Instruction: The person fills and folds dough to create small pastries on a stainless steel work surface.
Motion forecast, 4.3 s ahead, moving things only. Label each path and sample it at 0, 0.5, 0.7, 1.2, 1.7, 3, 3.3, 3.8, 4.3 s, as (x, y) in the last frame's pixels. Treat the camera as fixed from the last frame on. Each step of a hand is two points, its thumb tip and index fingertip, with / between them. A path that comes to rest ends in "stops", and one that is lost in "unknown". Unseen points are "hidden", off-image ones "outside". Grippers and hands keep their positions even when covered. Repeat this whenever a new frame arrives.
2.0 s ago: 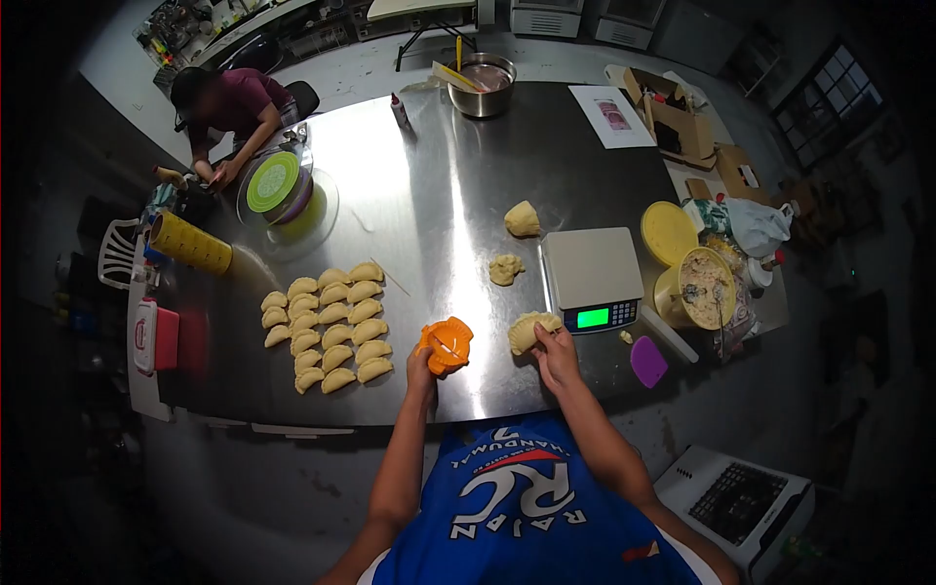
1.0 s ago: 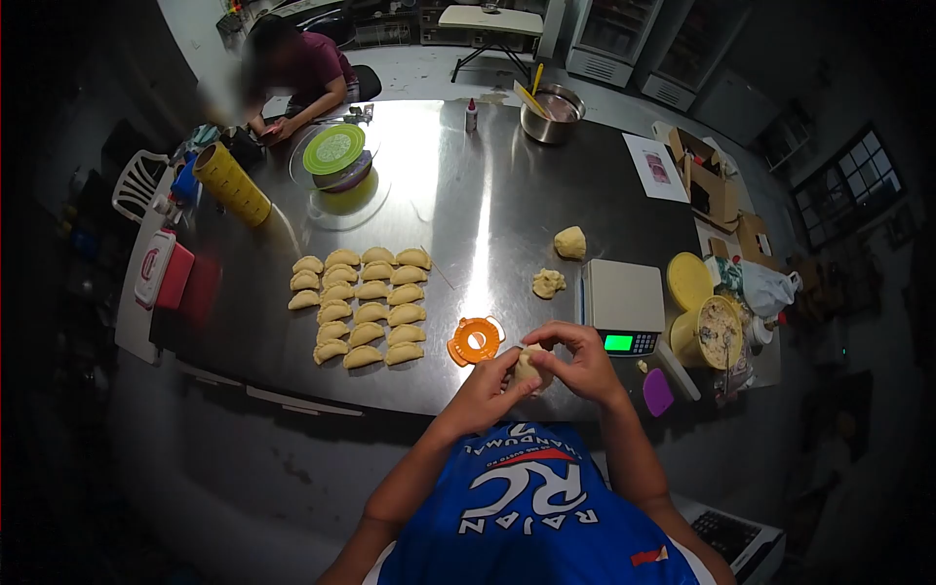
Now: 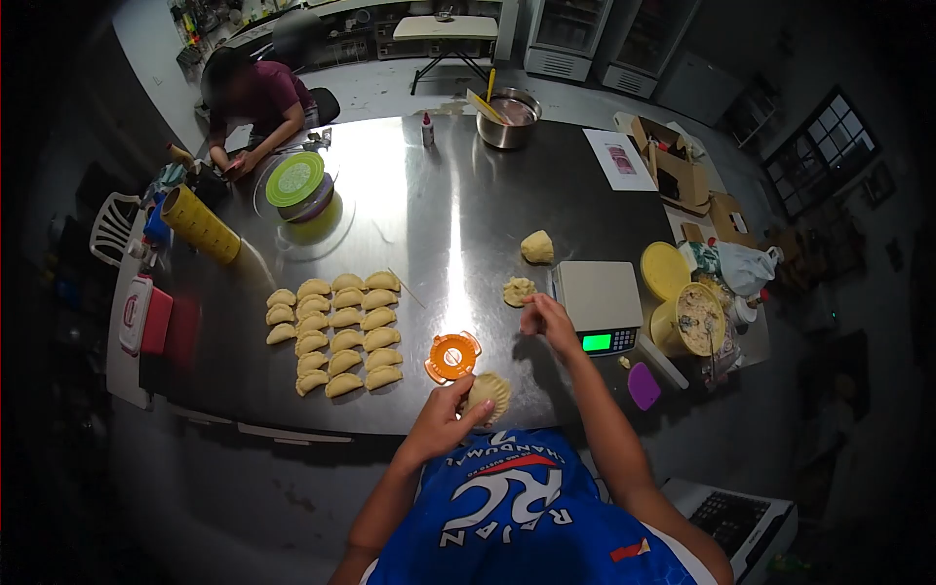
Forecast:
filled half-moon pastry: (487, 398) (450, 413) (448, 417) (452, 416) (466, 412) (526, 429) (523, 426) (516, 422) (506, 423)
left hand: (493, 403)/(485, 398) (455, 415)/(453, 419) (451, 421)/(452, 413) (457, 419)/(455, 420) (469, 415)/(468, 414) (525, 406)/(526, 416) (524, 412)/(522, 416) (518, 406)/(515, 412) (509, 397)/(505, 411)
right hand: (536, 297)/(525, 305) (523, 280)/(532, 284) (528, 275)/(536, 276) (516, 285)/(521, 262) (525, 291)/(531, 273) (540, 405)/(539, 392) (532, 405)/(527, 400) (530, 402)/(527, 394) (523, 406)/(523, 394)

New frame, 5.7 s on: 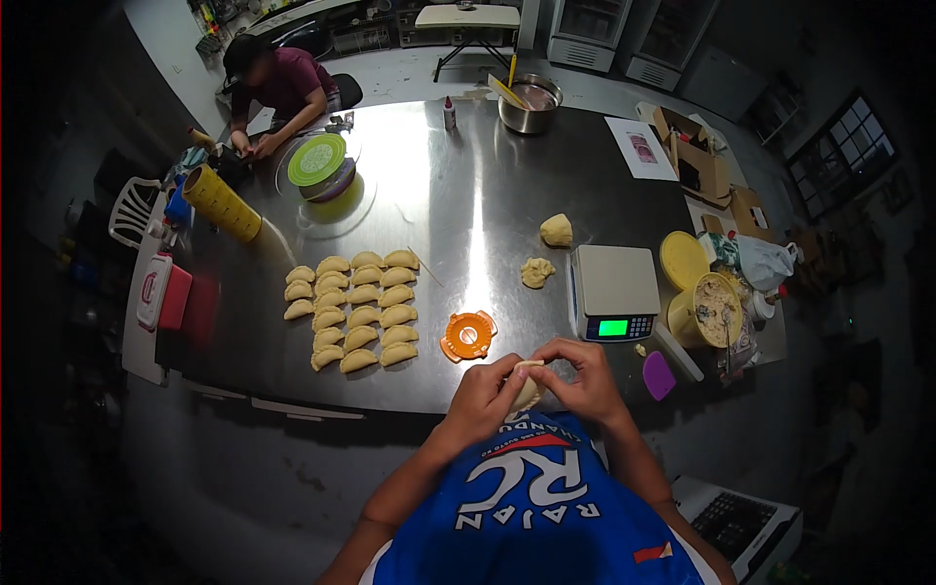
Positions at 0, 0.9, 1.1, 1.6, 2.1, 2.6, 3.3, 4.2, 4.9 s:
filled half-moon pastry: (525, 386) (527, 393) (527, 393) (533, 385) (539, 391) (538, 391) (545, 400) (547, 384) (548, 393)
left hand: (525, 368)/(524, 377) (526, 368)/(525, 388) (527, 368)/(528, 388) (522, 366)/(533, 376) (539, 380)/(544, 383) (538, 371)/(542, 386) (544, 371)/(551, 387) (551, 374)/(554, 375) (551, 372)/(558, 375)
right hand: (535, 374)/(535, 363) (543, 386)/(543, 372) (547, 385)/(543, 370) (550, 379)/(540, 368) (550, 376)/(550, 368) (556, 374)/(557, 365) (569, 396)/(557, 378) (561, 372)/(563, 366) (570, 386)/(572, 373)

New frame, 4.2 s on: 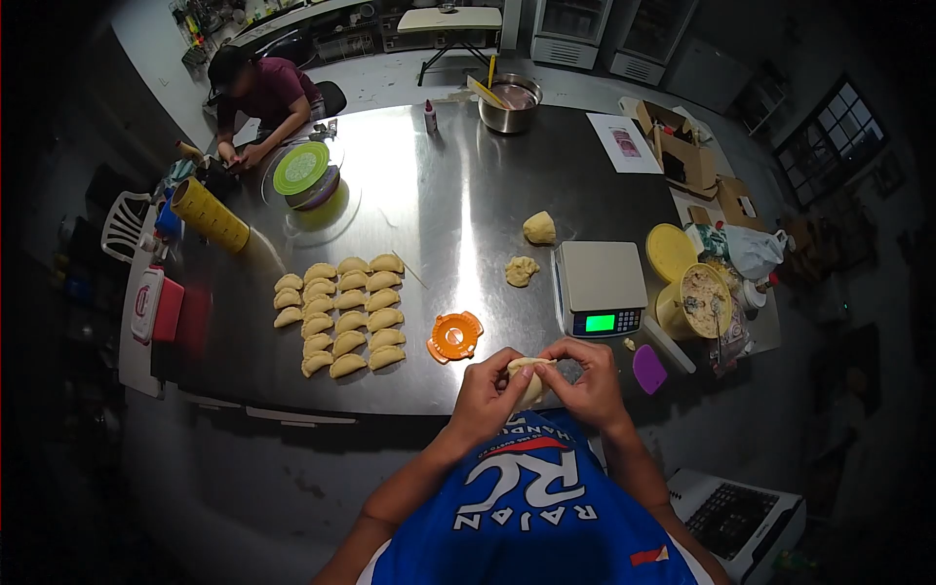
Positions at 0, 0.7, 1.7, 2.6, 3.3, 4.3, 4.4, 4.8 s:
filled half-moon pastry: (526, 380) (527, 390) (535, 380) (532, 374) (543, 372) (618, 345) (616, 351) (609, 352)
left hand: (530, 370)/(533, 371) (530, 368)/(538, 371) (540, 369)/(545, 365) (534, 358)/(537, 361) (548, 354)/(554, 358) (630, 338)/(623, 336) (627, 339)/(619, 340) (611, 335)/(606, 342)
right hand: (539, 368)/(542, 362) (550, 382)/(551, 369) (549, 366)/(552, 361) (550, 367)/(551, 350) (566, 377)/(562, 358) (634, 339)/(633, 332) (629, 343)/(627, 333) (620, 341)/(616, 333)

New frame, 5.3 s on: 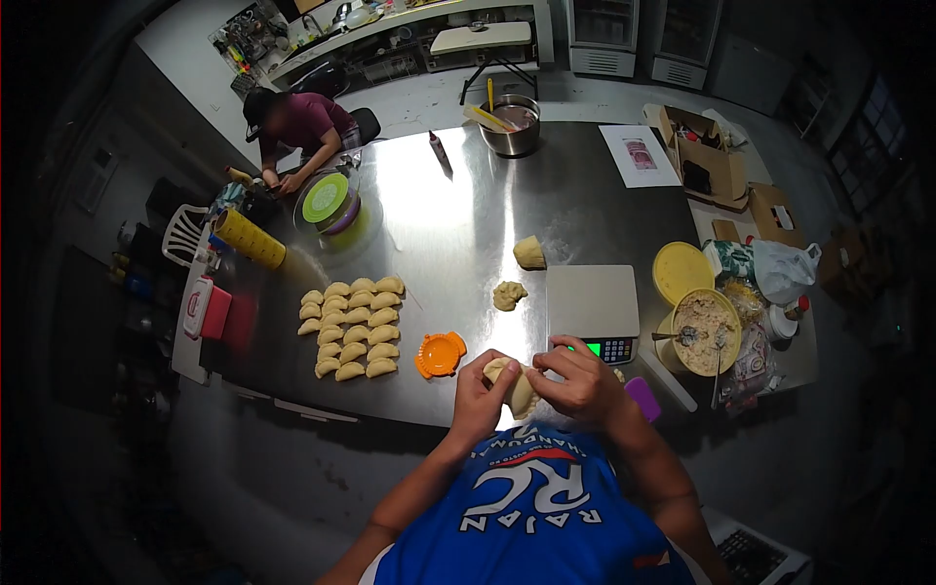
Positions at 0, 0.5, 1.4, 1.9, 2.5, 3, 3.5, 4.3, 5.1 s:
right hand: (541, 383)/(535, 375) (557, 376)/(551, 358) (538, 377)/(540, 369) (544, 373)/(535, 365) (538, 368)/(538, 357) (536, 370)/(541, 363) (544, 371)/(548, 365) (549, 376)/(542, 360) (540, 365)/(543, 358)

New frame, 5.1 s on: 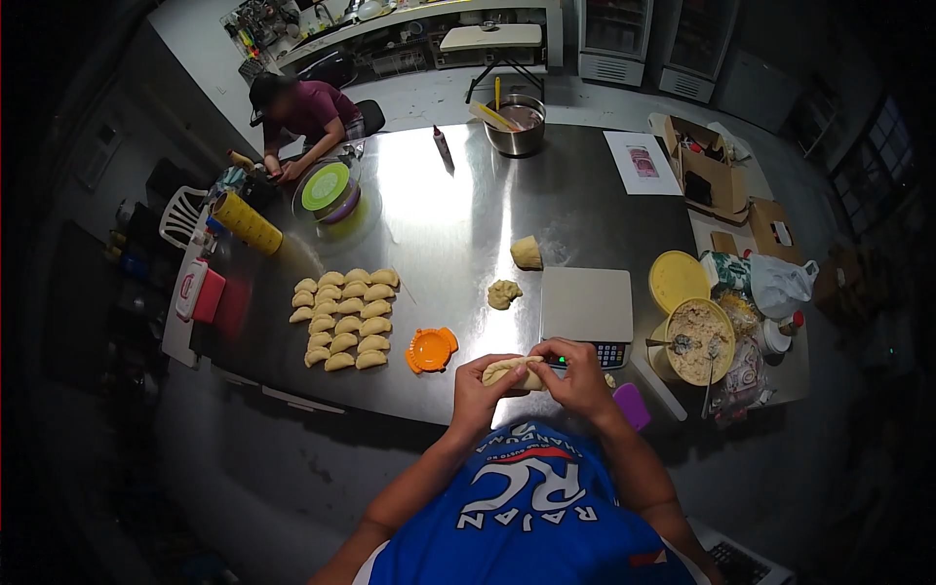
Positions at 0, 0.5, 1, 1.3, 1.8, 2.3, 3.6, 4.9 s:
right hand: (532, 364)/(536, 357) (536, 366)/(537, 358) (540, 378)/(534, 368) (539, 376)/(531, 366) (534, 367)/(536, 360) (538, 373)/(537, 364) (540, 371)/(541, 365) (543, 389)/(542, 378)

